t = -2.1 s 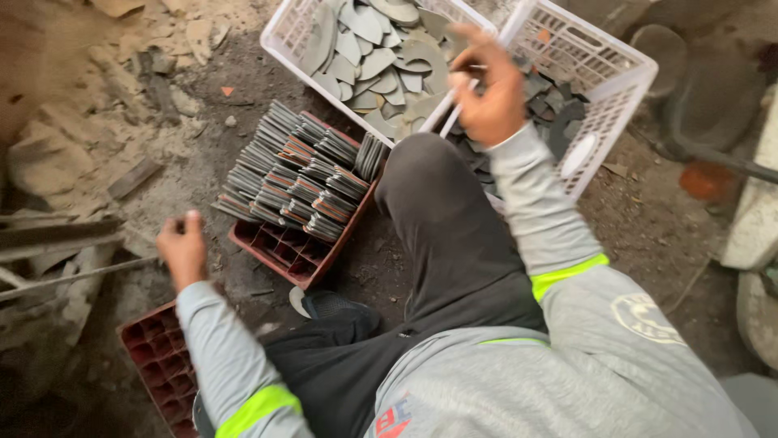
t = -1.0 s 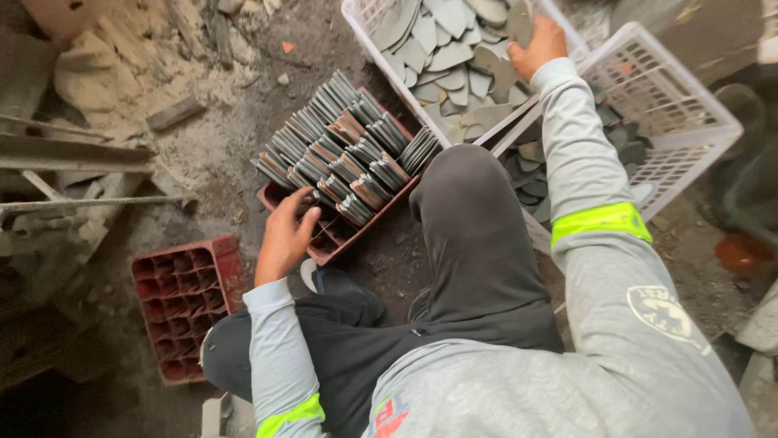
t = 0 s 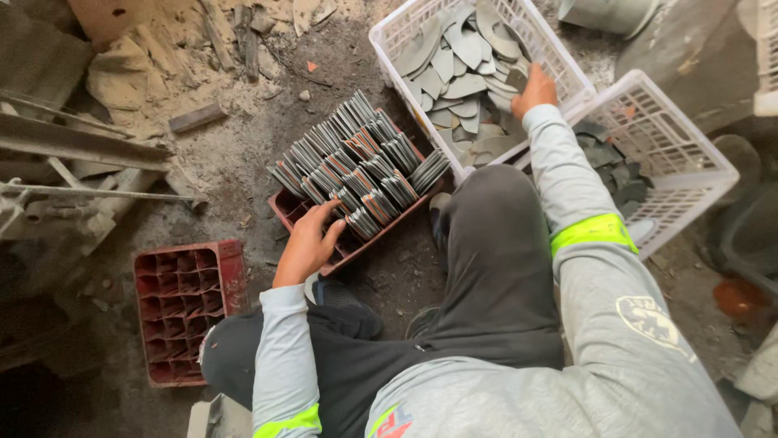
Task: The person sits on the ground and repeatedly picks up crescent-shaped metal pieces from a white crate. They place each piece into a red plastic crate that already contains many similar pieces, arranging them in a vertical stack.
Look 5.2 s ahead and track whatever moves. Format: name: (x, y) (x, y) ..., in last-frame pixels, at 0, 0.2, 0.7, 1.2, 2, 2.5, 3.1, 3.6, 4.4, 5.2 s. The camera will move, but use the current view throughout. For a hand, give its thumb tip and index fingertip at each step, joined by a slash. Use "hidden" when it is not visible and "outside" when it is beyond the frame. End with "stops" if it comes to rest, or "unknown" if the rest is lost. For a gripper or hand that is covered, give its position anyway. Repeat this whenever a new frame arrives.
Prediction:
light gray crescent metal pieces: (519, 75) (519, 60) (383, 171) (340, 186) (344, 199) (338, 211) (292, 228) (306, 231) (358, 213) (360, 220)
dark gray crescent metal piece: hidden hidden hidden hidden hidden hidden hidden (557, 161) (512, 94) (348, 188)
left hand: (342, 223)/(336, 202) (352, 223)/(348, 200) (384, 218)/(354, 157) (335, 186)/(319, 165) (314, 184)/(317, 159) (305, 191)/(317, 165) (266, 211)/(260, 187) (288, 213)/(287, 194) (318, 193)/(320, 185) (320, 195)/(327, 178)
right hand: (511, 87)/(529, 57) (520, 77)/(533, 42) (417, 154)/(436, 120) (387, 195)/(371, 192) (370, 237)/(363, 210) (367, 261)/(364, 228) (579, 147)/(578, 151) (540, 173)/(529, 159) (525, 120)/(520, 99) (369, 200)/(360, 185)

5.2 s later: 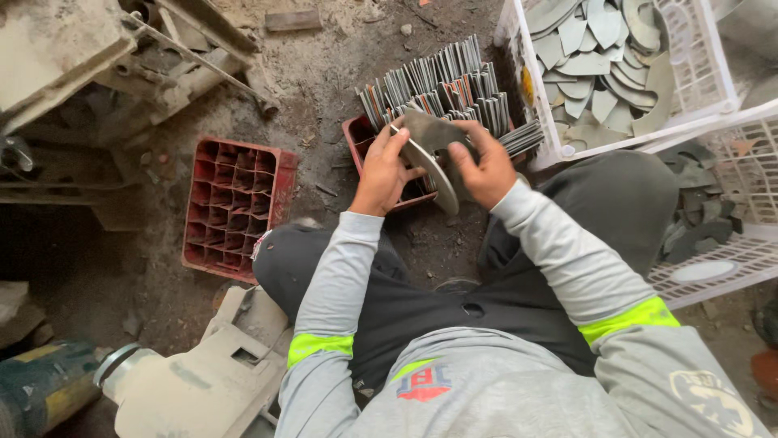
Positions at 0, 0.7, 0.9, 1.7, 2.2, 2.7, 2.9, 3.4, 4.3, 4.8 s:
light gray crescent metal pieces: (429, 169) (412, 141) (407, 140) (416, 137) (414, 133) (367, 120) (371, 120) (373, 118) (379, 127) hidden
dark gray crescent metal piece: (435, 130) (417, 138) (412, 137) (421, 134) (419, 131) (372, 119) (376, 119) (378, 117) (384, 126) hidden
left hand: (401, 131)/(411, 116) (399, 129)/(399, 110) (392, 127)/(395, 113) (399, 119)/(404, 98) (405, 118)/(401, 88) (375, 112)/(361, 83) (378, 112)/(368, 81) (382, 113)/(373, 89) (394, 131)/(367, 104) (298, 116)/(295, 75)
right hand: (453, 148)/(447, 131) (434, 167)/(423, 133) (430, 169)/(417, 135) (435, 181)/(423, 127) (428, 175)/(419, 119) (470, 129)/(488, 73) (458, 138)/(466, 83) (449, 153)/(448, 103) (448, 158)/(445, 115) (587, 117)/(582, 92)

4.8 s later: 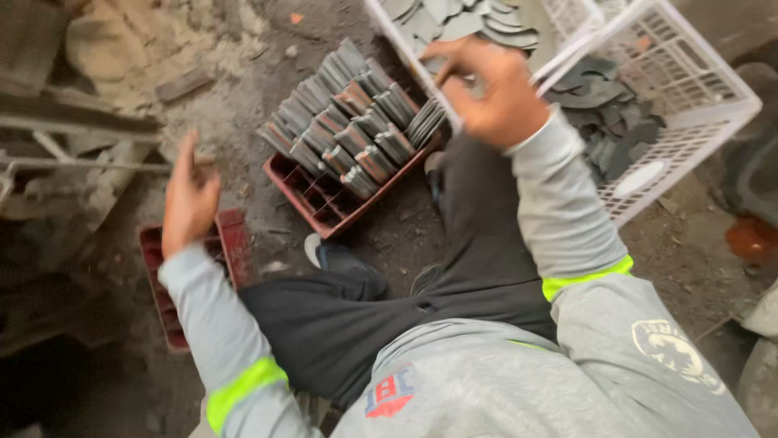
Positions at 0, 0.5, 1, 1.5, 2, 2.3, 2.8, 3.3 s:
light gray crescent metal piece: (461, 26) (458, 32) (464, 58) (358, 127) (336, 121) (384, 116) (337, 108) (316, 154)
light gray crescent metal piece: hidden hidden hidden (488, 70) (473, 22) (402, 113) (341, 104) (315, 152)
left hand: (213, 178)/(194, 141) (281, 215)/(269, 197) (347, 149)/(328, 118) (365, 171)/(353, 143) (354, 170)/(335, 141) (390, 176)/(374, 143) (363, 167)/(345, 139) (289, 156)/(282, 122)
right hand: (460, 87)/(444, 67) (456, 9)/outside (498, 13)/(505, 13) (487, 69)/(482, 41) (500, 9)/(509, 3) (393, 83)/(402, 97) (352, 132)/(346, 135) (337, 188)/(340, 166)

